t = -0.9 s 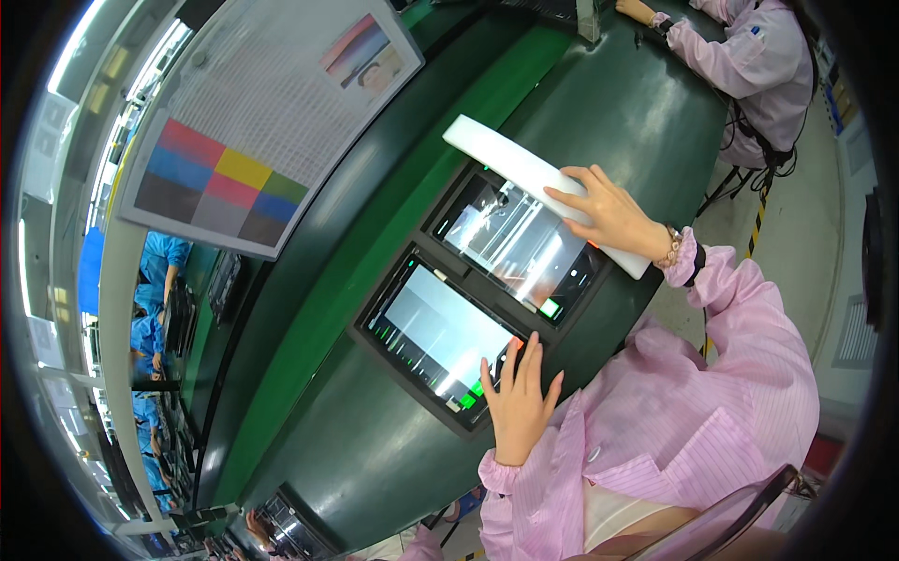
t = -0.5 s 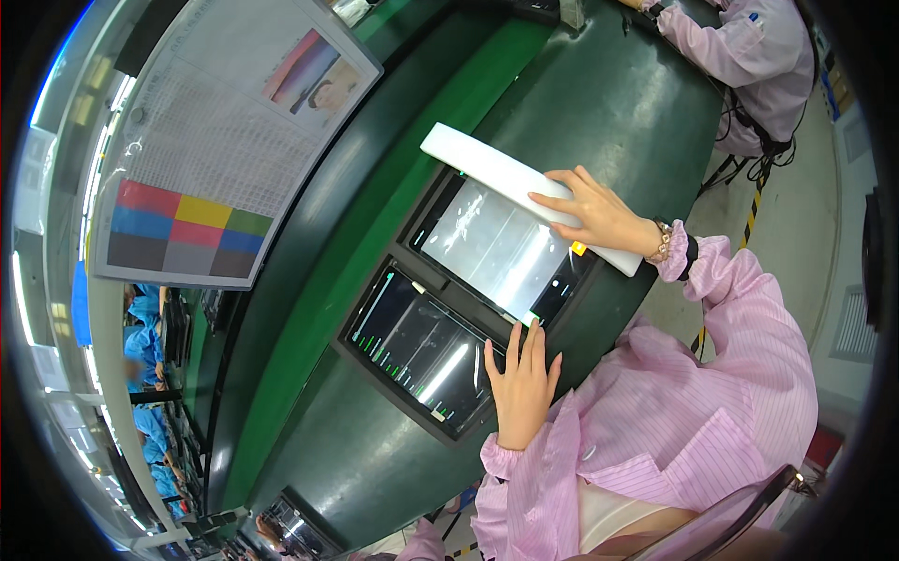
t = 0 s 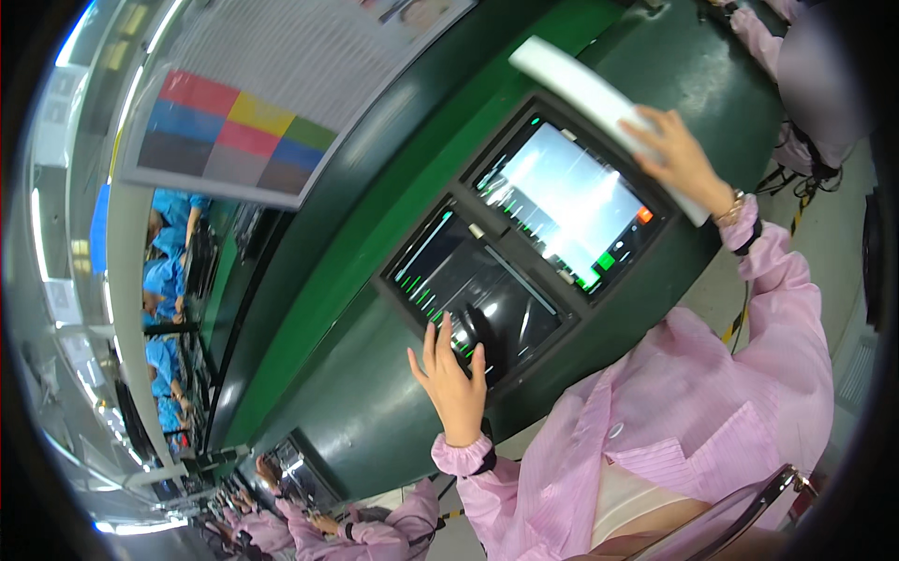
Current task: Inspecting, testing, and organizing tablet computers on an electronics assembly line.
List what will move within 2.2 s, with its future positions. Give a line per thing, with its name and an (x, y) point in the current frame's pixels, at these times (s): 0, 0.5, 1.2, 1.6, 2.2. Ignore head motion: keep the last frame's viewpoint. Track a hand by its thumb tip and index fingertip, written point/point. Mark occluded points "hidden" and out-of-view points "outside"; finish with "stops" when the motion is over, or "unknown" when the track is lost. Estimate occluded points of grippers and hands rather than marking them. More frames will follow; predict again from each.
black tablet computer: (476, 297) (476, 297) (476, 297) (471, 306) (465, 319)
left hand: (480, 351)/(453, 324) (447, 327)/(416, 304) (484, 385)/(434, 364) (485, 386)/(442, 366) (418, 394)/(411, 359)
right hand: (648, 161)/(628, 127) (595, 181)/(576, 149) (516, 288)/(507, 252) (501, 295)/(501, 254) (498, 288)/(477, 260)

